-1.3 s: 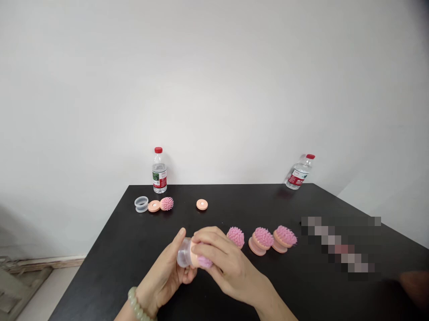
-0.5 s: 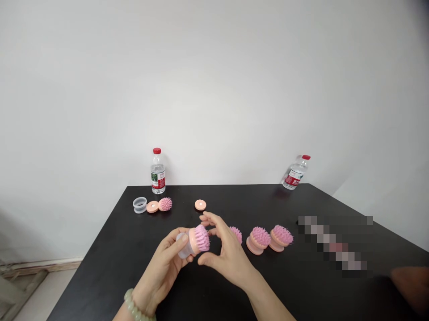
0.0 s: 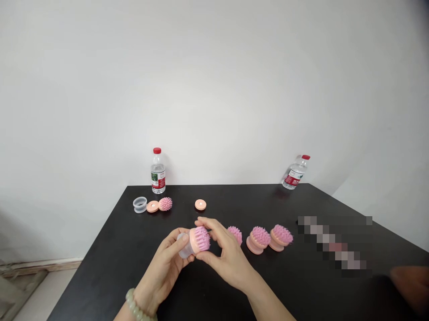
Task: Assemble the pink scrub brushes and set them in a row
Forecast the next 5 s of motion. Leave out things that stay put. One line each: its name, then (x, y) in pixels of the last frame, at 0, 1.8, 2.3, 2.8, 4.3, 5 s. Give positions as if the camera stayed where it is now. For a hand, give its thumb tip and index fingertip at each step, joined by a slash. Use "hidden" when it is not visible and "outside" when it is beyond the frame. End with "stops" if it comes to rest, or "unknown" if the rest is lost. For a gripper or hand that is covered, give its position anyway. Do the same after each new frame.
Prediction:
pink scrub brush with clear body: (194, 242) (164, 233) (168, 236) (175, 237) (184, 242) (181, 238)
peach round brush cap: (200, 204) hidden (197, 216) (196, 234) (201, 242) (198, 237)
left hand: (192, 232)/(194, 237) (182, 233)/(170, 221) (184, 230)/(177, 226) (190, 236)/(185, 228) (202, 246)/(188, 243) (196, 241)/(185, 229)
right hand: (197, 254)/(196, 220) (185, 208)/(189, 202) (193, 220)/(195, 211) (188, 249)/(194, 225) (198, 242)/(201, 243) (193, 247)/(196, 224)

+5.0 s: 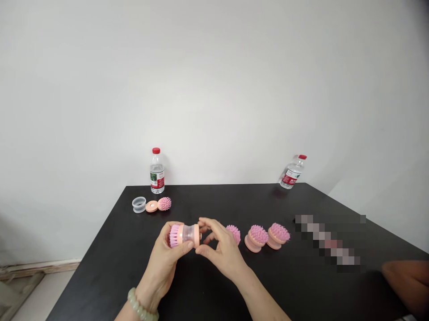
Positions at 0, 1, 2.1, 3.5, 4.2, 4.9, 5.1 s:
pink scrub brush with clear body: (180, 235) (199, 245) (202, 236) stops
peach round brush cap: (197, 235) hidden (200, 249) stops
pink bristle brush head: (165, 203) (165, 203) (166, 204) (194, 253) (184, 259) (185, 272) (186, 274)
clear plastic brush body: (139, 204) (139, 204) (139, 204) hidden (167, 267) (166, 276) (166, 278)
left hand: (195, 239)/(184, 228) (195, 250)/(202, 228) (172, 203)/(169, 195) unknown
right hand: (192, 246)/(195, 223) (223, 222)/(222, 212) (213, 231)/(208, 224) (191, 266)/(192, 236) (183, 274)/(185, 243) (182, 301)/(178, 257) (181, 297)/(176, 263)

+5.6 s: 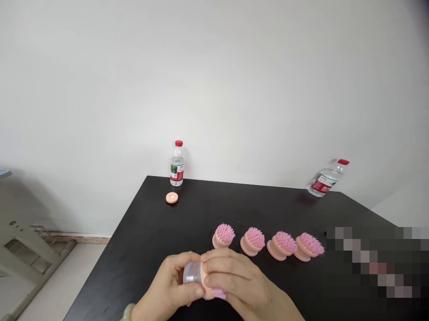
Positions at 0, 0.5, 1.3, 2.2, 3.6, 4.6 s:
pink bristle brush head: (212, 284) (214, 276) (211, 265) (189, 245) (167, 250) (172, 251)
clear plastic brush body: (192, 276) (194, 275) (192, 265) (174, 249) (185, 245) (188, 254)
peach round brush cap: (172, 197) (172, 197) (172, 197) (172, 197) (199, 241) (199, 252)
left hand: (209, 289)/(209, 277) (199, 255)/(203, 275) (198, 271)/(202, 266) (192, 255)/(184, 238) (184, 261)/(182, 238) (187, 262)/(187, 248)
right hand: (217, 286)/(202, 288) (212, 293)/(202, 274) (197, 297)/(205, 241) (198, 260)/(202, 226) (203, 251)/(197, 230) (193, 269)/(195, 239)

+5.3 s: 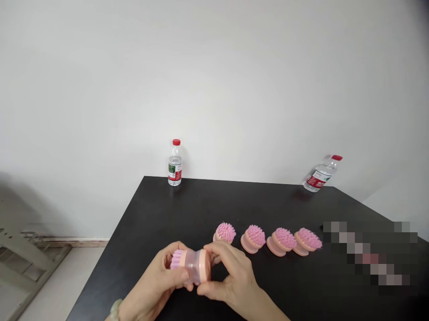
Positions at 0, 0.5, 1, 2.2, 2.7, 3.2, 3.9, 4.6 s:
pink bristle brush head: (179, 262) (179, 260) (190, 276) (193, 230) stops
clear plastic brush body: (192, 267) (194, 260) (205, 272) hidden (193, 238) stops
peach round brush cap: (204, 266) (204, 259) (214, 275) hidden (192, 242) stops
pink bristle brush head: (309, 239) (309, 239) (309, 239) (309, 239) (309, 239) (309, 236) (254, 246) (237, 256)
clear plastic brush body: (304, 247) (304, 247) (304, 247) (304, 247) (304, 247) (303, 243) (233, 249) (219, 266)
peach round brush cap: (301, 251) (301, 251) (301, 251) (301, 251) (301, 251) (300, 247) (224, 252) (211, 274)
left hand: (194, 272)/(192, 264) (199, 280)/(191, 249) (207, 293)/(202, 263) (192, 238)/(191, 223) (184, 241)/(168, 209) (227, 278)/(236, 259) (248, 271)/(234, 244) (235, 268)/(221, 259)
right hand: (195, 287)/(200, 256) (209, 291)/(202, 236) (208, 255)/(201, 261) (234, 235)/(228, 229) (244, 233)/(237, 225) (310, 242)/(308, 222) (252, 264)/(247, 230) (238, 281)/(226, 240)

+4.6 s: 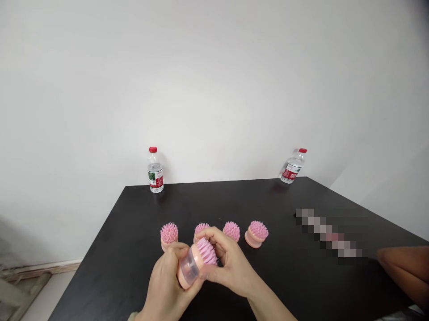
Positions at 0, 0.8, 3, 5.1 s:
pink bristle brush head: (205, 254) (207, 267) (245, 193) (245, 193)
clear plastic brush body: (190, 267) (189, 276) hidden (205, 238)
peach round brush cap: (183, 276) (181, 283) hidden (255, 202)
left hand: (202, 266)/(189, 259) (205, 278)/(191, 266) unknown
right hand: (198, 277)/(195, 241) (200, 301)/(194, 250) (244, 198)/(243, 191) (253, 206)/(248, 194)

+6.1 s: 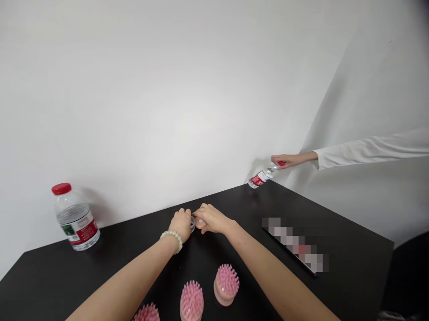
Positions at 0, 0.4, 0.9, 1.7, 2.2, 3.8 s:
pink bristle brush head: (227, 280) (227, 280) (223, 277) outside outside (167, 243)
clear brush body with peach cap: (224, 296) (224, 296) (220, 293) outside outside hidden
left hand: (194, 225)/(192, 216) (182, 226)/(179, 208) outside unknown
right hand: (202, 233)/(196, 223) (221, 220)/(210, 209) (221, 294)/(219, 255) unknown

